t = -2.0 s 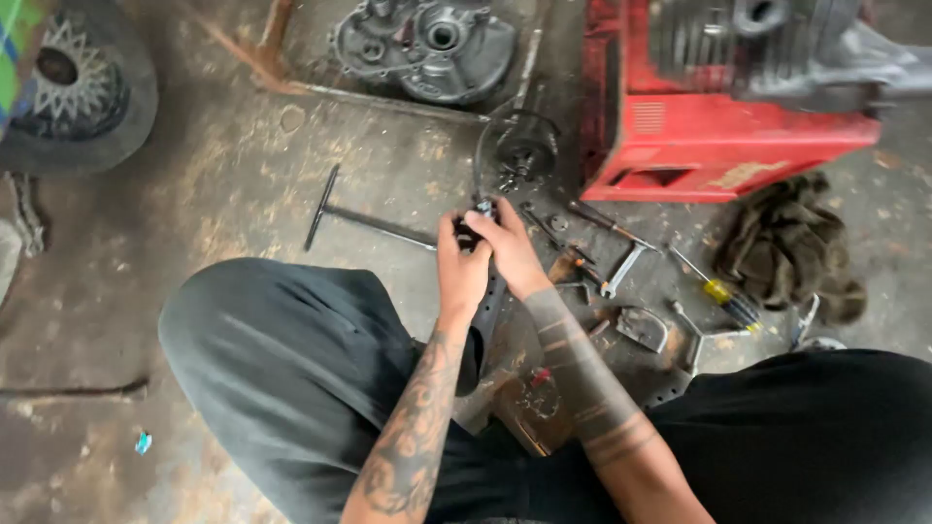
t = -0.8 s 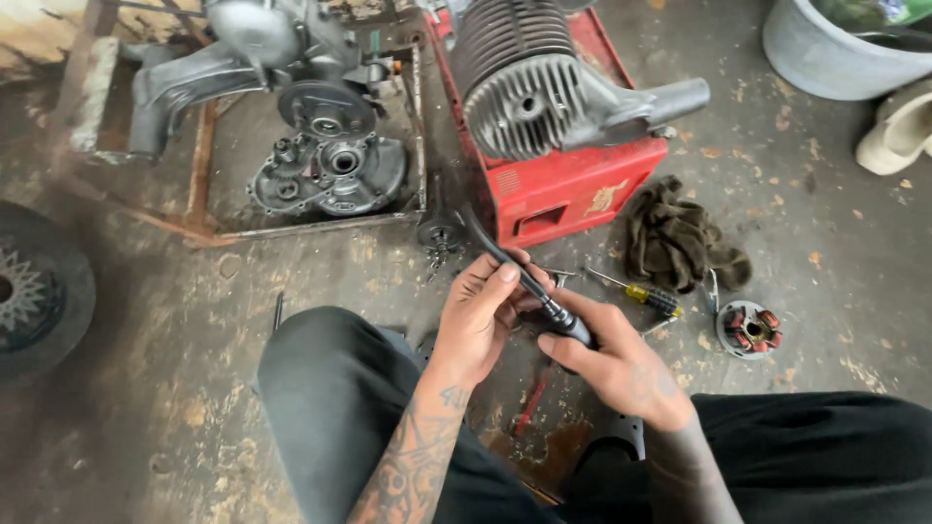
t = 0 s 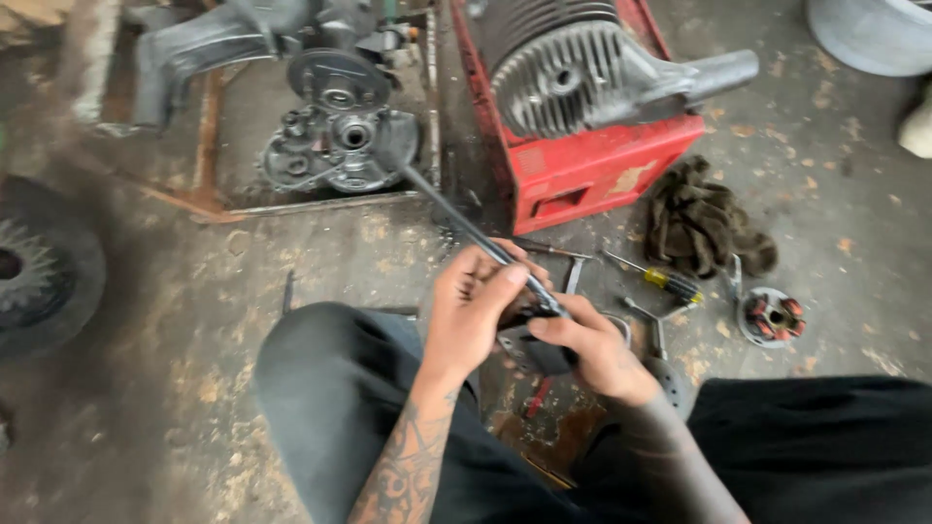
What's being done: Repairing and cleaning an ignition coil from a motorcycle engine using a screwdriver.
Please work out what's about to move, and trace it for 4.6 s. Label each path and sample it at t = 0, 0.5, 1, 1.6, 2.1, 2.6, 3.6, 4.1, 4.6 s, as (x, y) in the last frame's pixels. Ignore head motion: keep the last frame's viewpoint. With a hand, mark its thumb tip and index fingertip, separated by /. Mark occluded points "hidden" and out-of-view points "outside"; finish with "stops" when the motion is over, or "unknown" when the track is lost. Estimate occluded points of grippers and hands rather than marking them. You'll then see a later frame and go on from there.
black ignition coil with cable: (539, 339) (524, 308) (519, 305) (486, 305) (489, 303) (486, 300) (493, 321) (466, 305) (461, 299)
left hand: (522, 273)/(522, 257) (490, 241)/(513, 239) (489, 242)/(529, 261) (474, 270)/(502, 263) (489, 275)/(494, 272) (486, 264)/(481, 274) (499, 286)/(487, 295) (480, 285)/(472, 294) (480, 285)/(468, 293)
right hand: (526, 329)/(529, 307) (509, 294)/(502, 292) (530, 271)/(532, 239) (592, 233)/(589, 215) (581, 253)/(578, 245) (614, 283)/(608, 267) (549, 344)/(548, 327) (549, 307)/(542, 289) (565, 290)/(562, 276)

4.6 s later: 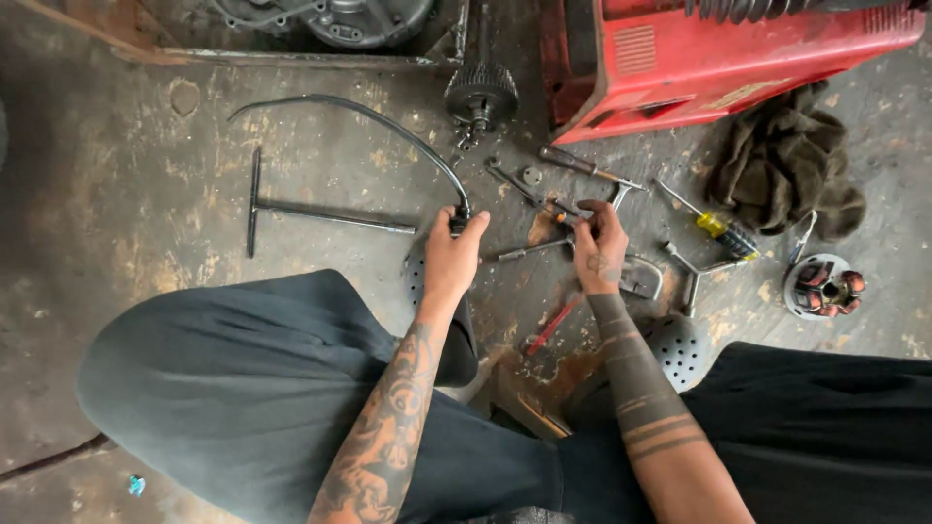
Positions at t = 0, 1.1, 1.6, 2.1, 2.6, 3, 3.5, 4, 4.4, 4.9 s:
black ignition coil with cable: (459, 227) (481, 225) (498, 244) (541, 306) outside (836, 266) (789, 270) (768, 252) (761, 268) (758, 307)
red toothbrush: (555, 322) (555, 322) (555, 322) (585, 303) hidden outside outside outside outside outside
left hand: (484, 215)/(467, 218) (509, 218)/(478, 207) (457, 195)/(494, 209) (502, 258)/(534, 244) outside (814, 196)/(877, 204) (811, 219)/(832, 153) (764, 187)/(807, 178) (777, 205)/(812, 200) (761, 246)/(808, 249)
right hand: (582, 222)/(581, 205) (584, 263)/(593, 265) (547, 309)/(568, 308) (566, 285)/(569, 282) outside outside outside outside (822, 273)/(846, 263) (830, 295)/(864, 286)

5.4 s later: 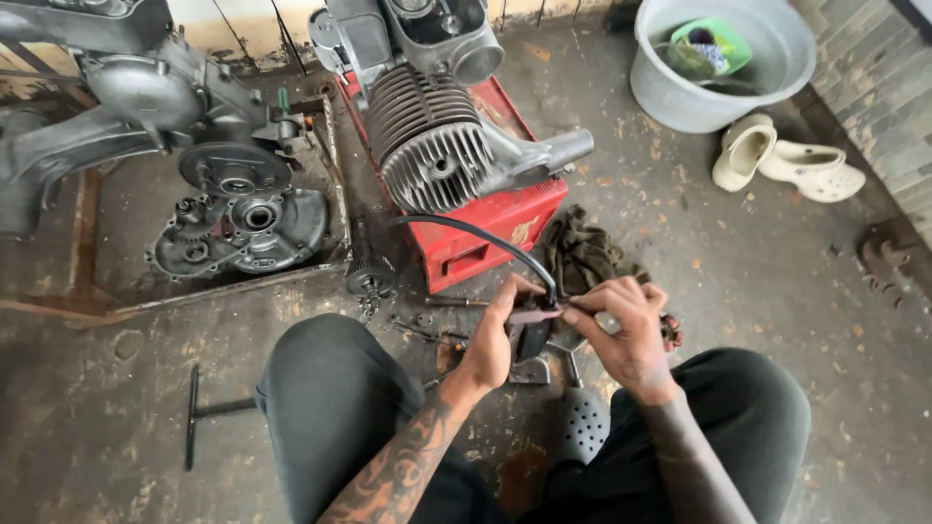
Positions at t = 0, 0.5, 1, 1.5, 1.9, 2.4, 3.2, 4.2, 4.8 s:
black ignition coil with cable: (533, 332) (530, 330) (535, 324) (526, 327) (528, 330) (523, 330) (532, 358) (536, 357) (524, 365)
red toothbrush: (562, 313) (568, 307) (590, 296) (586, 297) (567, 311) (588, 299) (564, 333) (566, 325) (545, 363)
left hand: (511, 286)/(545, 294) (506, 290)/(537, 287) (515, 298)/(541, 283) (490, 291)/(532, 280) (495, 292)/(538, 280) (488, 281)/(529, 280) (525, 291)/(553, 313) (538, 303)/(564, 321) (526, 308)/(545, 331)
right hand: (559, 316)/(570, 307) (571, 305)/(583, 298) (591, 300)/(601, 289) (589, 298)/(595, 287) (578, 312)/(578, 302) (585, 303)/(595, 291) (568, 339)/(572, 326) (571, 325)/(578, 309) (546, 373)/(554, 356)

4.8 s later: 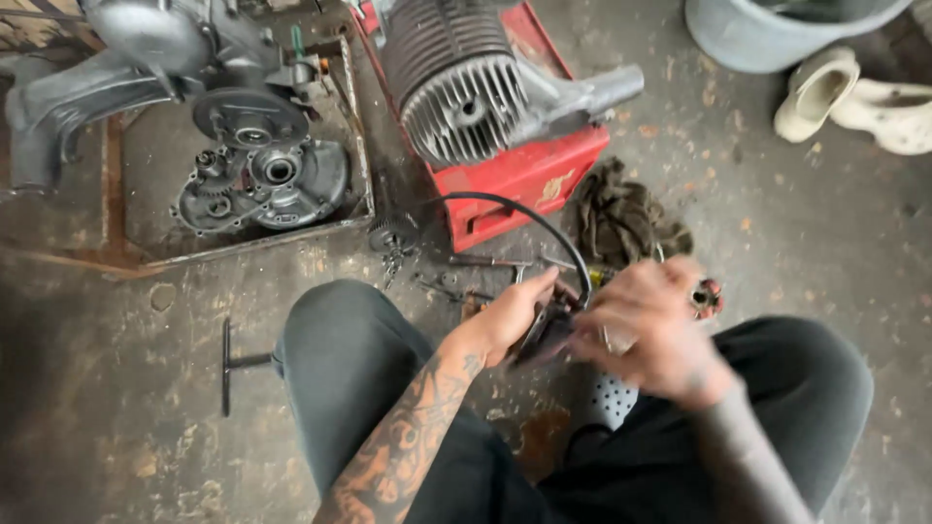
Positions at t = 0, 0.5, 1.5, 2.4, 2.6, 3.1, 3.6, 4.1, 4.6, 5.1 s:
black ignition coil with cable: (548, 333) (565, 339) (559, 347) (559, 350) (562, 347) (560, 339) (566, 347) (565, 351) (570, 354) (570, 319)
red toothbrush: (571, 335) (598, 307) (607, 307) (581, 338) (611, 304) (610, 304) (613, 303) (616, 302) (617, 302) (686, 254)
left hand: (551, 273)/(571, 298) (562, 264)/(589, 296) (557, 239)/(594, 306) (551, 259)/(547, 281) (555, 247)/(594, 311) (561, 243)/(567, 278) (557, 232)/(599, 302) (555, 244)/(584, 296) (564, 248)/(598, 304) (558, 256)/(586, 265)
right hand: (572, 346)/(581, 328) (604, 314)/(607, 301) (611, 312)/(630, 295) (579, 342)/(595, 332) (611, 309)/(626, 293) (610, 312)/(628, 299) (617, 310)/(631, 296) (619, 306)/(635, 291) (618, 304)/(636, 289) (691, 243)/(664, 248)

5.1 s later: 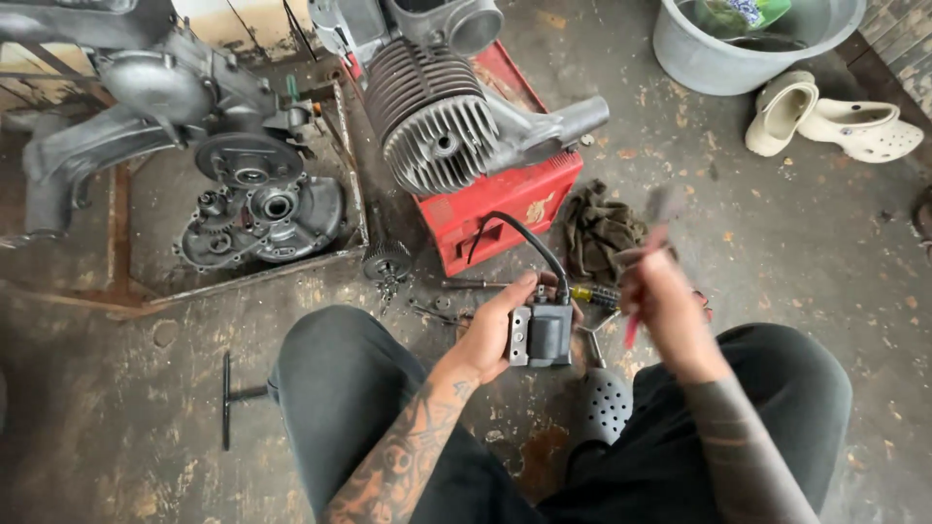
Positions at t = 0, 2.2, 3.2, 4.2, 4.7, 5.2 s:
black ignition coil with cable: (543, 333) (625, 297) (531, 315) (546, 344) stops
red toothbrush: (645, 269) (638, 351) (608, 286) (633, 254) (617, 293) (609, 298)
left hand: (528, 274)/(556, 283) outside (473, 274)/(549, 280) (493, 306)/(569, 307) (509, 304)/(576, 316) (524, 305)/(576, 321)
right hand: (647, 258)/(627, 264) (626, 306)/(632, 265) (613, 285)/(596, 290) (637, 259)/(629, 270) (573, 318)/(571, 306) (563, 323)/(573, 313)

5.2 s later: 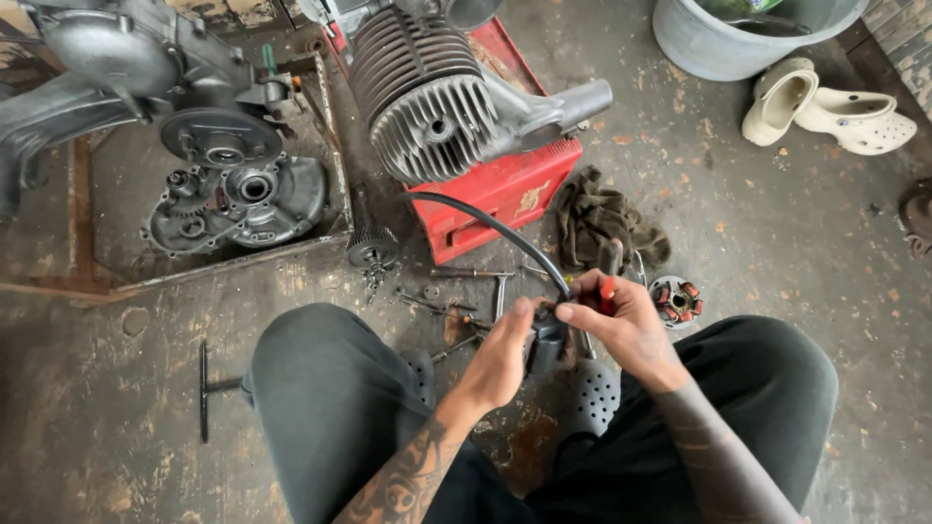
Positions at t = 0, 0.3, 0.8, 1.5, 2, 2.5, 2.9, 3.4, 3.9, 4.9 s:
black ignition coil with cable: (545, 341) (542, 347) (536, 343) (528, 334) (527, 337) (518, 335) (523, 340) (526, 337) (528, 335) (520, 321)
red toothbrush: (607, 290) (610, 288) (614, 274) (563, 284) (563, 292) (551, 298) (562, 292) (570, 282) (573, 296) (575, 284)
left hand: (522, 296)/(573, 312) (523, 290)/(567, 316) (497, 278)/(557, 308) (492, 278)/(551, 294) (482, 288)/(548, 293) (473, 295)/(529, 285) (471, 291)/(538, 289) (515, 312)/(542, 281) (567, 351)/(543, 307) (563, 343)/(526, 281)
right hand: (559, 314)/(569, 304) (553, 305)/(566, 305) (586, 280)/(576, 287) (563, 286)/(581, 275) (562, 292)/(581, 279) (551, 296)/(573, 279) (550, 296)/(580, 283) (566, 284)/(592, 275) (572, 296)/(592, 283) (572, 285)/(589, 279)

